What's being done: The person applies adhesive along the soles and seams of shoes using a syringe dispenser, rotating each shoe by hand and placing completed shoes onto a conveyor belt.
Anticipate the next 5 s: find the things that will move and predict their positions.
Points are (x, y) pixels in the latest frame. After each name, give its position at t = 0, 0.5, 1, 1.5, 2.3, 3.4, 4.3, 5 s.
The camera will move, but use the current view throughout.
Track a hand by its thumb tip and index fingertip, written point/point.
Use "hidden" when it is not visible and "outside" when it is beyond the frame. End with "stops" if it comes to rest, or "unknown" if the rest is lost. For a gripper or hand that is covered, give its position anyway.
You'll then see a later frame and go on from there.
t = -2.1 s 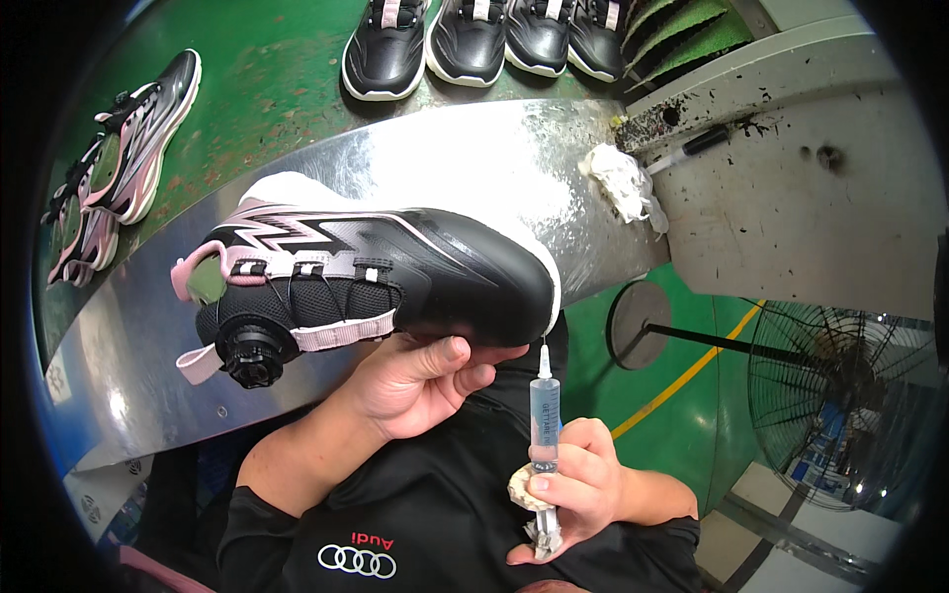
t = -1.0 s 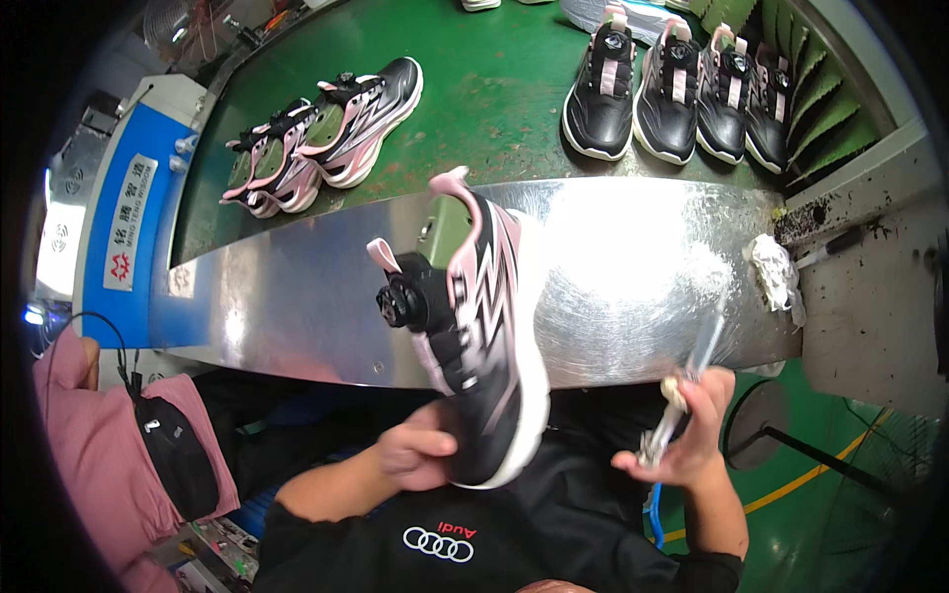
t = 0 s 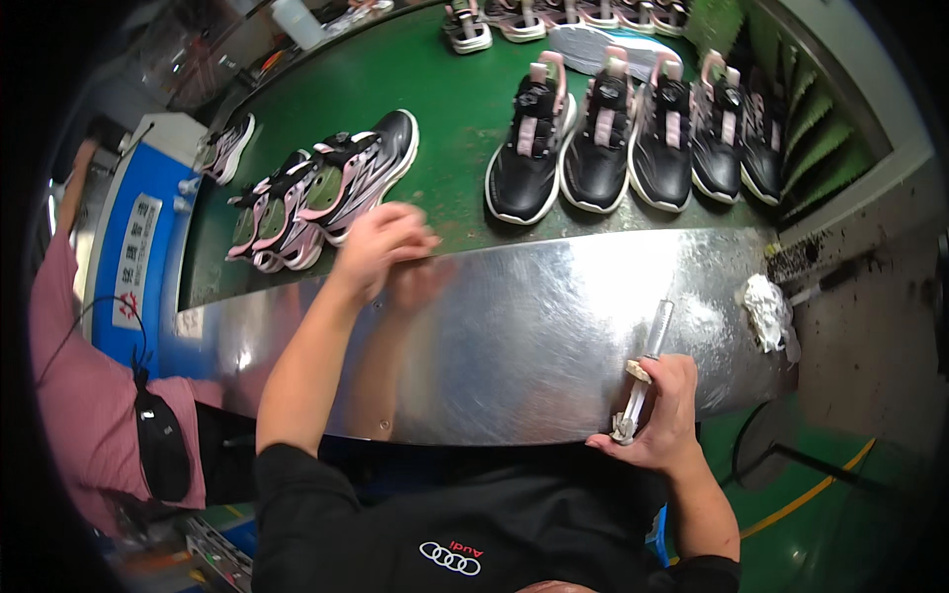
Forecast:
clear adhesive syringe: (645, 371) (629, 365) (635, 367) (695, 406) (608, 464) (530, 454) (569, 434) (577, 479)
black and pink sneaker: (360, 175) (361, 183) (409, 311) (423, 331) (249, 410) (235, 401) (368, 327) (430, 347)
left hand: (407, 217)/(410, 219) (357, 209)/(334, 176) (380, 395)/(335, 325) (382, 239)/(386, 259) (393, 381)/(402, 281) (396, 399)/(396, 295) (350, 292)/(410, 247) (342, 261)/(384, 239)
right hand: (590, 435)/(642, 362) (580, 435)/(628, 365) (584, 439)/(635, 363) (658, 478)/(709, 380) outside/(614, 463) outside/(534, 459) (687, 557)/(577, 434) (666, 587)/(581, 485)

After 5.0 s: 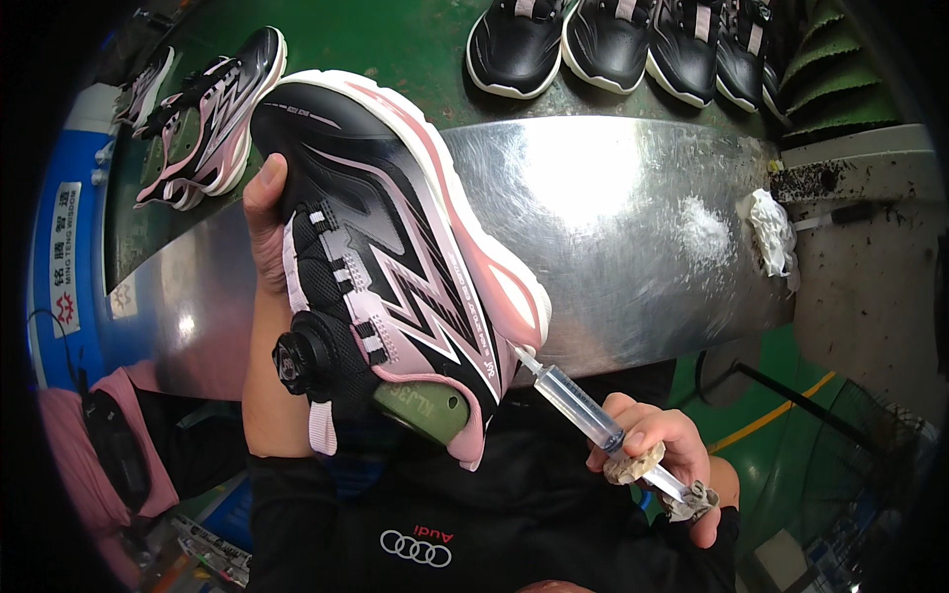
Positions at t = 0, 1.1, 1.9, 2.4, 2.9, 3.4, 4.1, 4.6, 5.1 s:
clear adhesive syringe: (605, 430) (576, 395) (545, 417) (560, 484) (649, 543) (677, 524) (644, 494) (634, 490) (631, 486)
black and pink sneaker: (397, 267) (356, 292) (389, 341) (399, 339) (468, 354) (509, 349) (509, 306) stops
left hand: (258, 160)/(317, 122) (228, 258)/(256, 233) (330, 451)/(333, 379) (393, 471)/(413, 391) (500, 456)/(543, 419) (562, 408)/(594, 373) (588, 380)/(627, 339) (595, 382)/(630, 341) (599, 382)/(635, 341)
right hand: (713, 548)/(617, 442) (654, 525)/(582, 398) (600, 554)/(546, 421) outside/(554, 491) outside/(641, 582) outside/(677, 558) (582, 579)/(621, 522) (572, 560)/(612, 515) (571, 554)/(612, 511)

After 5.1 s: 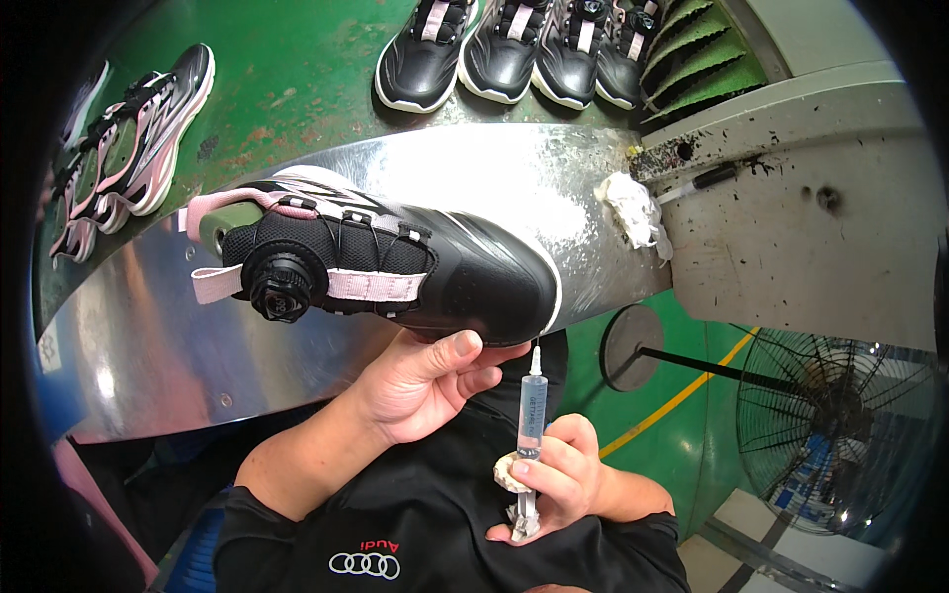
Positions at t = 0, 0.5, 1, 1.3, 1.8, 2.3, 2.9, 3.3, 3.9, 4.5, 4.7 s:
clear adhesive syringe: (529, 440) (577, 452) (526, 266) (516, 256) (526, 256) (516, 250) (556, 289) (571, 306) (572, 296) (484, 318) (470, 317)
black and pink sneaker: (378, 264) (356, 265) (287, 302) (301, 70) (380, 37) stops
black and pink sneaker: (160, 130) (160, 130) (160, 130) (160, 130) (160, 130) (182, 107) (245, 228) (251, 227) (324, 286) (345, 321) (345, 317)
left hand: (469, 337)/(497, 300) (460, 347)/(488, 312) (266, 432)/(275, 362) (262, 140)/(277, 133) (255, 123)/(255, 133) (182, 139)/(157, 107) (205, 350)/(169, 264) (214, 128)/(223, 142) (251, 260)/(263, 148) (292, 340)/(266, 194) (294, 343)/(266, 197)
right hand: (493, 522)/(514, 462) (509, 545)/(566, 490) (478, 337)/(525, 257) (472, 323)/(518, 244) (474, 324)/(524, 244) (465, 321)/(518, 242) (509, 367)/(555, 274) (547, 379)/(579, 275) (762, 449)/(608, 280) (794, 444)/(513, 314) (797, 440)/(495, 301)

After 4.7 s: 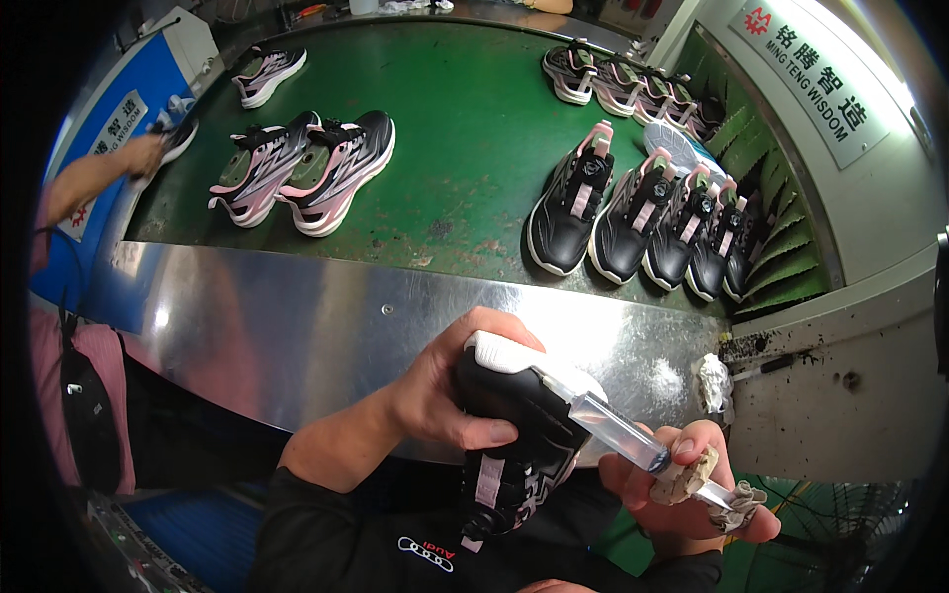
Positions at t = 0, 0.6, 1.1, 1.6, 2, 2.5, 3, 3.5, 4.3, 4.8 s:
clear adhesive syringe: (652, 455) (649, 453) (625, 454) (606, 472) (599, 504) (593, 513) (587, 499) (564, 490) (570, 521) (626, 569)
black and pink sneaker: (522, 430) (509, 415) (497, 392) (493, 383) (491, 379) (488, 383) (449, 385) (398, 400) (458, 421) (505, 433)
left hand: (505, 442)/(524, 342) (487, 407)/(502, 311) (470, 359)/(492, 285) (463, 309)/(496, 269) (432, 273)/(484, 270) (439, 260)/(480, 260) (383, 270)/(412, 271) (285, 374)/(306, 362) (414, 532)/(434, 471) (505, 527)/(533, 502)
right hand: (784, 527)/(682, 452) (757, 540)/(679, 460) (720, 543)/(647, 454) (692, 558)/(620, 474) (680, 580)/(609, 506) (663, 589)/(605, 516) (643, 579)/(595, 504) (591, 581)/(569, 491) outside/(574, 522) outside/(632, 577)

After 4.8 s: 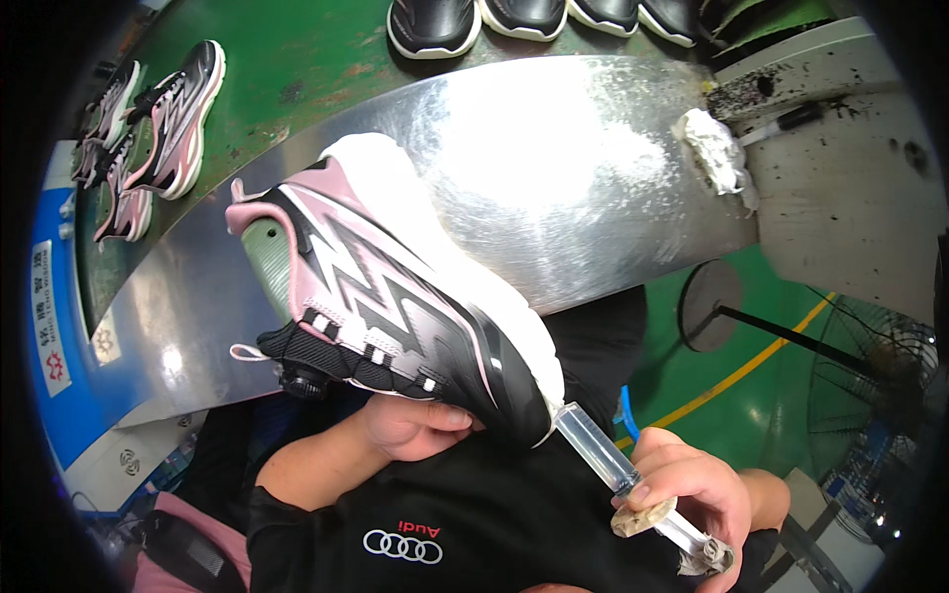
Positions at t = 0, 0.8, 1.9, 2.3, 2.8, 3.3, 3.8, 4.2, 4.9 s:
clear adhesive syringe: (623, 477) (667, 452) (609, 424) (635, 294) (575, 224) (583, 227) (664, 235) (651, 251) (661, 242)
black and pink sneaker: (400, 294) (454, 263) (423, 219) (336, 293) (314, 26) outside stops
black and pink sneaker: (178, 122) (178, 122) (178, 122) (178, 122) (178, 122) (178, 122) (190, 99) (201, 183) (263, 226)
left hand: (458, 419)/(489, 374) (545, 327)/(566, 290) (542, 300)/(583, 263) (364, 422)/(401, 349) (286, 92)/(304, 90) (255, 125)/(246, 133) (182, 126)/(165, 107) (167, 252)/(135, 212) (211, 136)/(229, 143)
right hand: outside/(627, 502) outside/(656, 492) (560, 512)/(591, 456) (575, 383)/(634, 291) (534, 298)/(571, 210) (542, 302)/(584, 212) (641, 326)/(650, 236) (657, 341)/(648, 261) (655, 346)/(654, 223)

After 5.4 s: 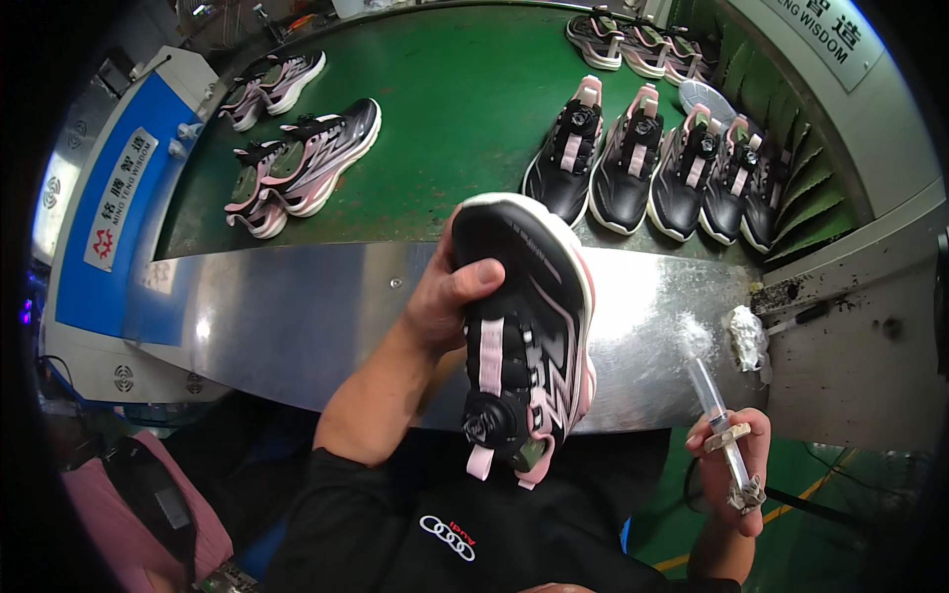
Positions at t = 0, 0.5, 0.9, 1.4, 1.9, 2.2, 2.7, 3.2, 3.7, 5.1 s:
clear adhesive syringe: (721, 425) (675, 431) (659, 419) (655, 415) (648, 411) (636, 409) (622, 427) (618, 467) (614, 470) (578, 456)
black and pink sneaker: (526, 334) (481, 372) (475, 374) (473, 353) (501, 326) (515, 310) (528, 306) (521, 327) (501, 340) (442, 386)
left hand: (500, 273)/(514, 214) (506, 381)/(518, 282) (508, 399)/(526, 295) (500, 375)/(516, 282) (474, 338)/(488, 247) (461, 297)/(494, 240) (441, 242)/(498, 220) (433, 223)/(485, 217) (433, 218)/(469, 215) (347, 427)/(357, 389)
right hand: (753, 533)/(733, 411) (809, 536)/(698, 430) (811, 517)/(678, 417) (800, 524)/(685, 414) (764, 523)/(663, 412) (738, 525)/(656, 408) (711, 528)/(629, 429) (701, 559)/(627, 473) (683, 557)/(622, 473) (604, 559)/(584, 458)

